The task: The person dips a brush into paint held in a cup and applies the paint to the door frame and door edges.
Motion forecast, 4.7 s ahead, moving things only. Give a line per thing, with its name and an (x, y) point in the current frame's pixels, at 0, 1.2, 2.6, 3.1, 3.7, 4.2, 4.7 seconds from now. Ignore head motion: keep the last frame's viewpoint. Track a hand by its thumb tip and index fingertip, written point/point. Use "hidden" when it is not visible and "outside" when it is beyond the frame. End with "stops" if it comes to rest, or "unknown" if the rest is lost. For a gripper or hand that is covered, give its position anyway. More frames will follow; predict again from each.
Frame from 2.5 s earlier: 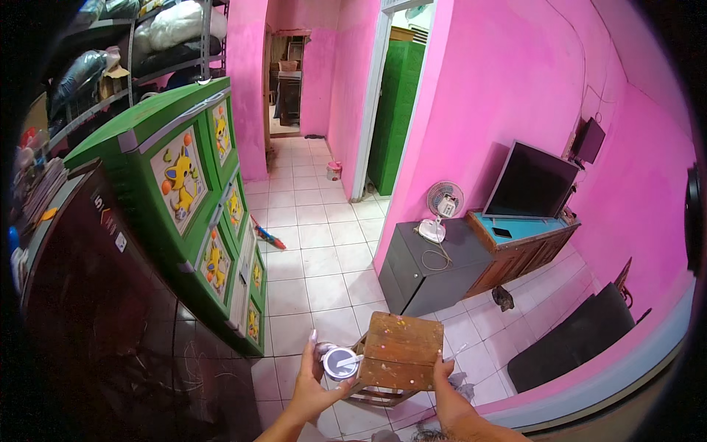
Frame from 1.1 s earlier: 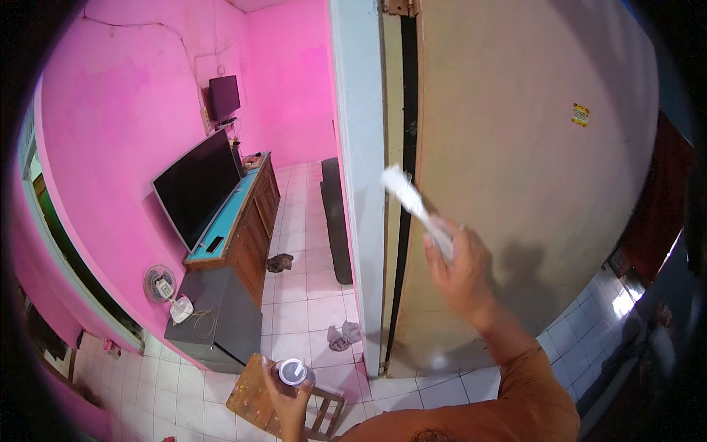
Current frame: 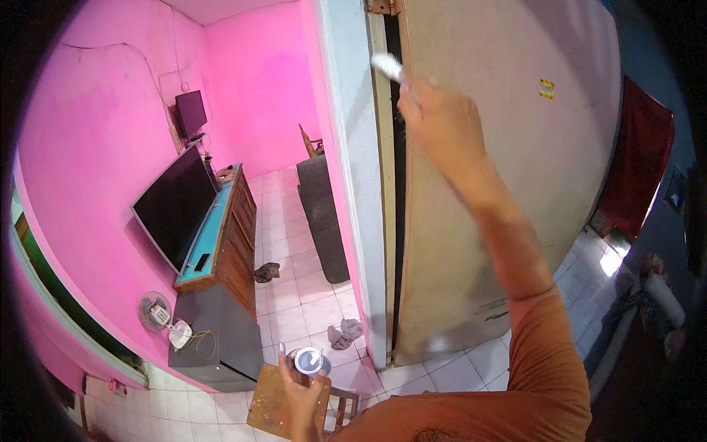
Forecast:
small paint cup: (308, 362) (316, 367) (316, 368) (310, 376) (316, 376) (340, 362) (349, 366)
white paintbrush: (395, 73) (391, 50) (400, 229) (398, 200) (435, 186) (370, 346) (357, 357)
left hand: (324, 373)/(284, 350) (333, 378)/(292, 351) (329, 379)/(291, 354) (326, 386)/(287, 360) (331, 385)/(290, 362) (354, 375)/(310, 340) (359, 379)/(320, 342)
right hand: (406, 95)/(407, 78) (403, 65)/(408, 61) (411, 238)/(416, 238) (402, 230)/(403, 207) (430, 188)/(432, 180) (391, 346)/(384, 338) (370, 360)/(362, 352)

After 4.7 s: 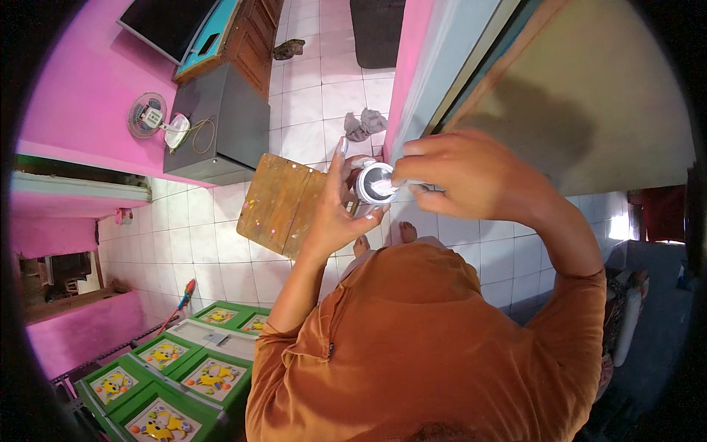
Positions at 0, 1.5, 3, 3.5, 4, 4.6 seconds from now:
small paint cup: (377, 185) (457, 98) (392, 160) (394, 159) (389, 165) (381, 175)
white paintbrush: (402, 181) (521, 87) outside hidden hidden (471, 81)
left hand: (386, 208)/(343, 139) (465, 119)/(428, 56) (402, 178)/(366, 124) (403, 179)/(367, 128) (400, 184)/(366, 132) (393, 196)/(358, 146)
right hand: (422, 193)/(412, 176) (556, 103)/(540, 107) (547, 20)/(552, 19) unknown

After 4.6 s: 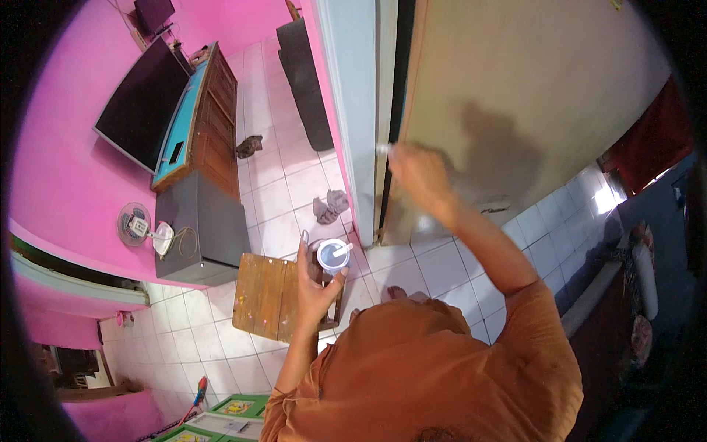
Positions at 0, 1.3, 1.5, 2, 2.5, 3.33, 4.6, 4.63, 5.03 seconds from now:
small paint cup: (333, 256) (311, 277) (314, 276) (330, 275) (330, 275) (327, 269) (357, 247) (359, 247) (370, 247)
white paintbrush: (387, 149) (392, 164) (408, 135) (380, 203) (385, 190) (383, 216) (373, 239) (374, 240) (386, 243)
left hand: (346, 271)/(308, 237) (324, 291)/(284, 254) (325, 291)/(286, 252) (340, 287)/(302, 254) (343, 289)/(304, 253) (337, 283)/(301, 250) (365, 259)/(335, 229) (366, 258)/(337, 230) (376, 256)/(354, 233)
right hand: (394, 159)/(403, 160) (396, 178)/(401, 175) (405, 167)/(410, 159) (381, 221)/(383, 212) (387, 201)/(392, 198) (395, 223)/(395, 221) (386, 239)/(382, 237) (387, 239)/(383, 238) (398, 238)/(396, 243)

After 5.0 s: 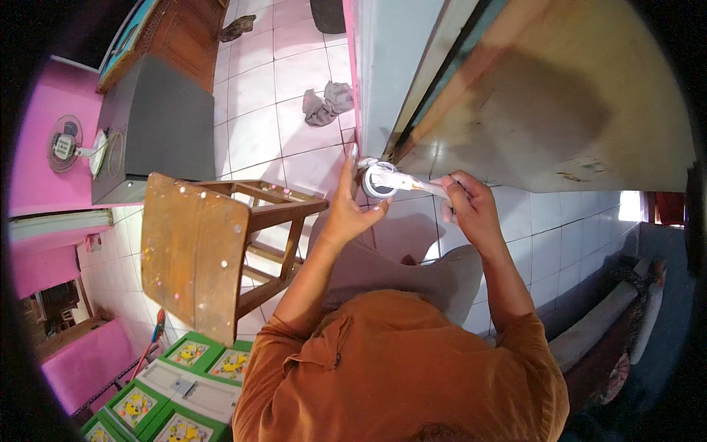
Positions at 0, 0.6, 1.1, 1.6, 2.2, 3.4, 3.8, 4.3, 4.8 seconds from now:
small paint cup: (379, 182) (380, 174) (366, 175) (358, 184) (351, 190) (359, 195) (347, 195) (343, 200) (345, 206)
white paintbrush: (415, 185) (408, 170) (410, 149) (416, 135) (396, 151) hidden (401, 140) (386, 182) (386, 165)
left hand: (387, 201)/(351, 149) (387, 187)/(361, 152) (372, 188)/(345, 156) (364, 196)/(339, 164) (358, 203)/(333, 171) (366, 209)/(342, 174) (354, 208)/(329, 175) (350, 212)/(324, 180) (350, 219)/(327, 186)
right hand: (445, 182)/(435, 190) (436, 178)/(424, 180) (417, 162)/(420, 160) (410, 158)/(417, 145) (397, 163)/(403, 160) (503, 69)/(491, 68) (399, 163)/(404, 151) (388, 190)/(392, 188) (386, 172)/(390, 171)

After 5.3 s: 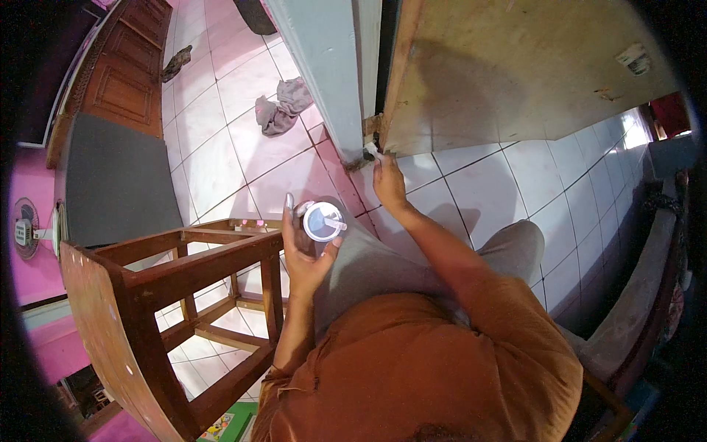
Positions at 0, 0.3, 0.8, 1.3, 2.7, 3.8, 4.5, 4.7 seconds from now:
small paint cup: (323, 222) (329, 218) (326, 221) (335, 214) hidden hidden hidden hidden

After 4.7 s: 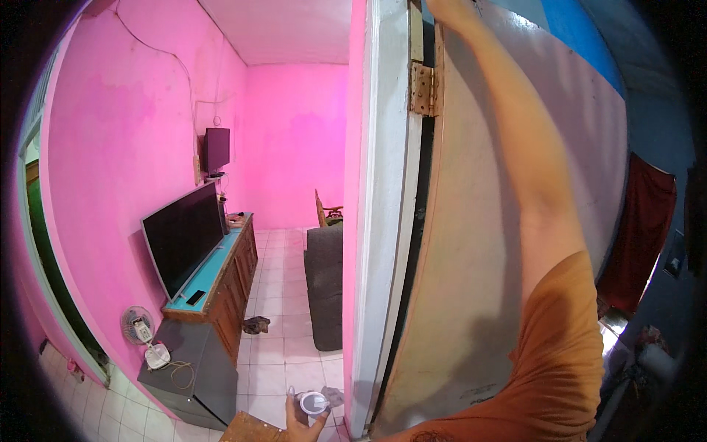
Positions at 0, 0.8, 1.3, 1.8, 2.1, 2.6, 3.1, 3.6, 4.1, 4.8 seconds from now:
white paintbrush: hidden hidden hidden (447, 26) (440, 52) outside outside outside outside outside
right hand: outside (446, 8)/(457, 10) outside/(468, 6) (459, 24)/(464, 29) (452, 35)/(461, 37) outside outside outside outside unknown

